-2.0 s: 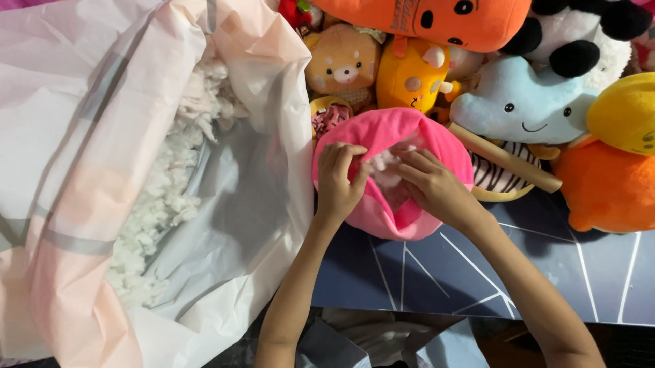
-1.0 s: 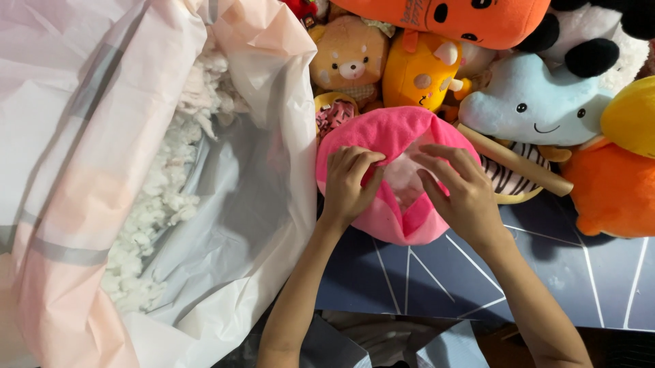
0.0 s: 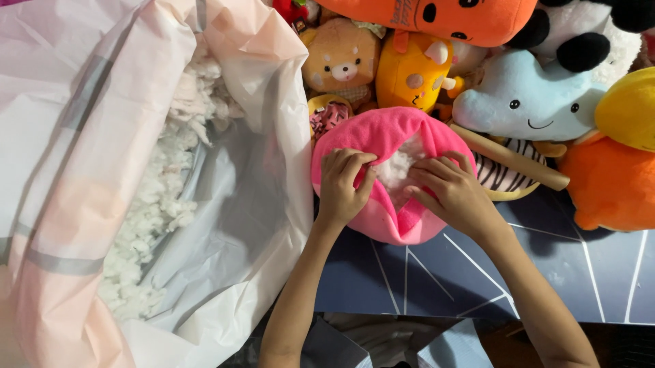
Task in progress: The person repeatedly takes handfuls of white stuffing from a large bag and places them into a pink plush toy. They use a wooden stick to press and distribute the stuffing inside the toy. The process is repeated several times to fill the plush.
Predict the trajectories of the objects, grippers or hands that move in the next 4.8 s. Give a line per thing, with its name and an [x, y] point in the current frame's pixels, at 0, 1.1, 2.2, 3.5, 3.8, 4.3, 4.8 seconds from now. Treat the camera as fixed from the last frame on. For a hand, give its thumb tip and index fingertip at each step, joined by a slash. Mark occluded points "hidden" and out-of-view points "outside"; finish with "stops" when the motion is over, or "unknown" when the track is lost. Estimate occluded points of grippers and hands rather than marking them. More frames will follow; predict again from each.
wooden stick: [510, 156] [510, 156] [538, 155] [424, 154] [501, 178] [477, 164] [475, 176]
right hand: [408, 185]/[412, 176] [454, 177]/[463, 174] [561, 176]/[590, 154] [441, 147]/[433, 161] [546, 175]/[536, 189] [505, 168]/[507, 179] [519, 185]/[516, 197]

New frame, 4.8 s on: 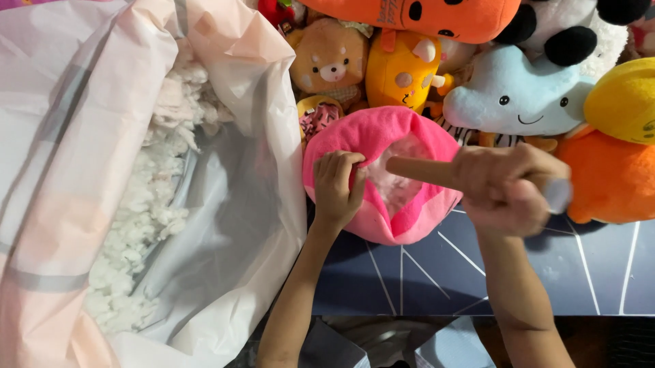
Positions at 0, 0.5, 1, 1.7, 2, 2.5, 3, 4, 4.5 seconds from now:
wooden stick: [466, 178] [463, 163] [434, 169] [449, 171] [426, 154] [424, 168] [439, 162] [434, 167] [509, 130]
right hand: [510, 186]/[507, 197] [538, 164]/[515, 176] [449, 164]/[450, 177] [467, 153]/[463, 172] [428, 135]/[433, 156] [453, 156]/[444, 172] [472, 158]/[458, 170] [462, 152]/[460, 165] [501, 113]/[510, 112]

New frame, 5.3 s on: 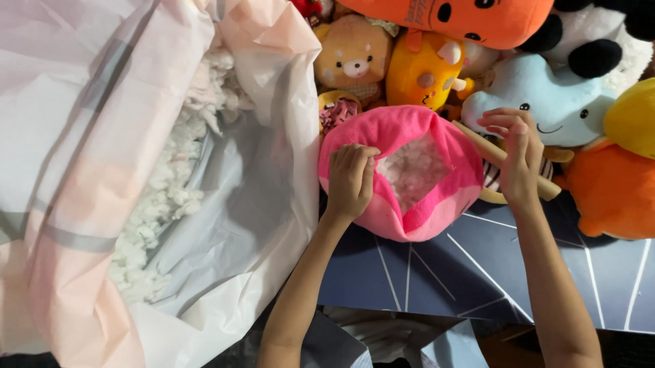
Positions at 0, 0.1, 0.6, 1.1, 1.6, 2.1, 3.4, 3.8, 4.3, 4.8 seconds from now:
large clump of white stuffing: hidden hidden hidden hidden hidden hidden [247, 203] [259, 173] [268, 171] [294, 153]
left hand: [373, 159]/[380, 153] [372, 159]/[379, 154] [278, 179]/[279, 158] [177, 297]/[144, 296] [193, 316]/[162, 313] [175, 325]/[138, 310] [185, 273]/[162, 255] [210, 258]/[186, 230] [225, 240]/[204, 216] [230, 230]/[203, 196]
right hand: [524, 122]/[486, 124] [507, 129]/[471, 132] [430, 189]/[420, 182] [240, 252]/[219, 231] [121, 275]/[94, 257] [145, 228]/[128, 220] [263, 213]/[245, 197] [262, 175]/[259, 158] [276, 198]/[251, 146] [304, 162]/[290, 101]

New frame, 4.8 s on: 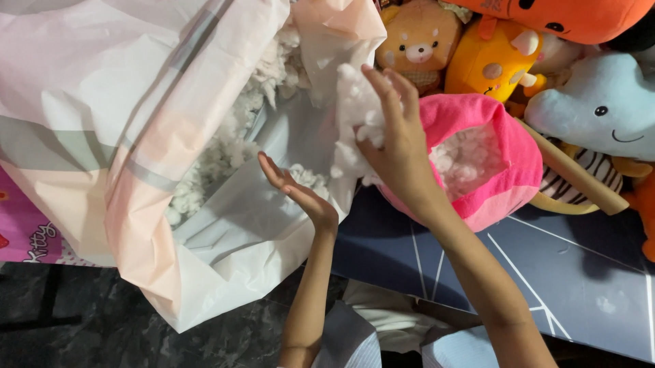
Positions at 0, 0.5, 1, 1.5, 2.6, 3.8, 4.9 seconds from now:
large clump of white stuffing: [358, 125] [501, 104] [531, 95] [527, 94] [547, 87] [453, 157] [459, 149]
left hand: [285, 190]/[262, 158] [429, 134]/[400, 89] [307, 93]/[303, 72] [346, 94]/[358, 40] [367, 85]/[364, 67] [427, 131]/[429, 121] [458, 158]/[459, 125]
right hand: [364, 136]/[367, 72] [487, 121]/[533, 48] [512, 112]/[569, 45] [508, 117]/[564, 48] [521, 111]/[594, 43] [453, 167]/[451, 150] [464, 157]/[463, 146]

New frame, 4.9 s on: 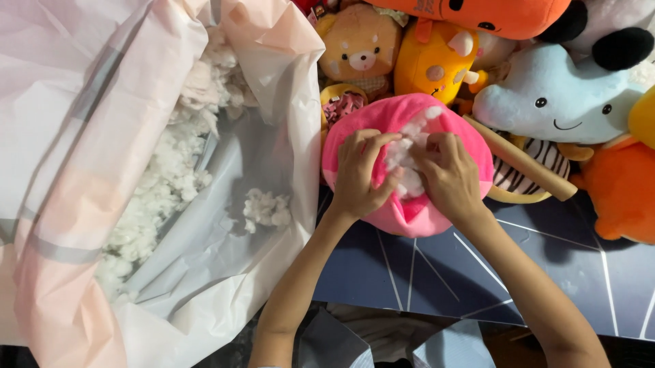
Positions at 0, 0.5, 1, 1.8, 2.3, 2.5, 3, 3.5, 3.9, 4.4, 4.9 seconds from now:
large clump of white stuffing: [409, 155] [424, 153] [410, 162] [419, 162] stops
left hand: [405, 171]/[402, 135] [408, 171]/[396, 156] [390, 150]/[395, 153] [367, 153]/[381, 125] [345, 114]/[372, 87] [303, 100]/[340, 69] [261, 92]/[271, 74] [318, 109]/[298, 61] [331, 80]/[334, 74] [325, 94]/[333, 55] [330, 65]/[347, 27]
right hand: [417, 162]/[414, 152] [427, 160]/[434, 110] [421, 152]/[421, 123] [456, 172]/[461, 134] [491, 169]/[494, 130] [497, 171]/[503, 131] [495, 163]/[503, 136] [490, 166]/[499, 138] [490, 168]/[501, 140] [489, 165]/[501, 140] [492, 169]/[501, 141]

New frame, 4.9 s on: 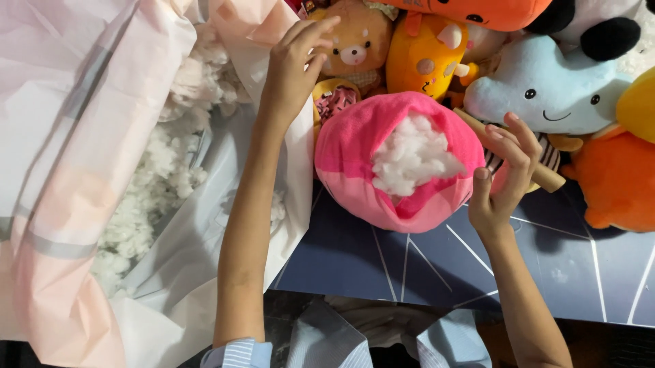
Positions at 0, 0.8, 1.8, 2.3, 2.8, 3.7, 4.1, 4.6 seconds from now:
small clump of white stuffing: [276, 209] [276, 209] [331, 185] [396, 146] [404, 146] [389, 154] hidden hidden
left hand: [321, 60]/[337, 20] [166, 248]/[146, 218] [246, 214]/[236, 185] [383, 146]/[402, 127] [388, 150]/[387, 145] [404, 167]/[392, 136] [390, 155]/[396, 148] [381, 152]/[395, 142]
right hand: [482, 163]/[491, 135] [280, 261]/[257, 240] [335, 205]/[311, 187] [401, 150]/[396, 141] [402, 166]/[402, 122] [405, 169]/[399, 153] [424, 188]/[419, 172] [440, 183]/[445, 177]

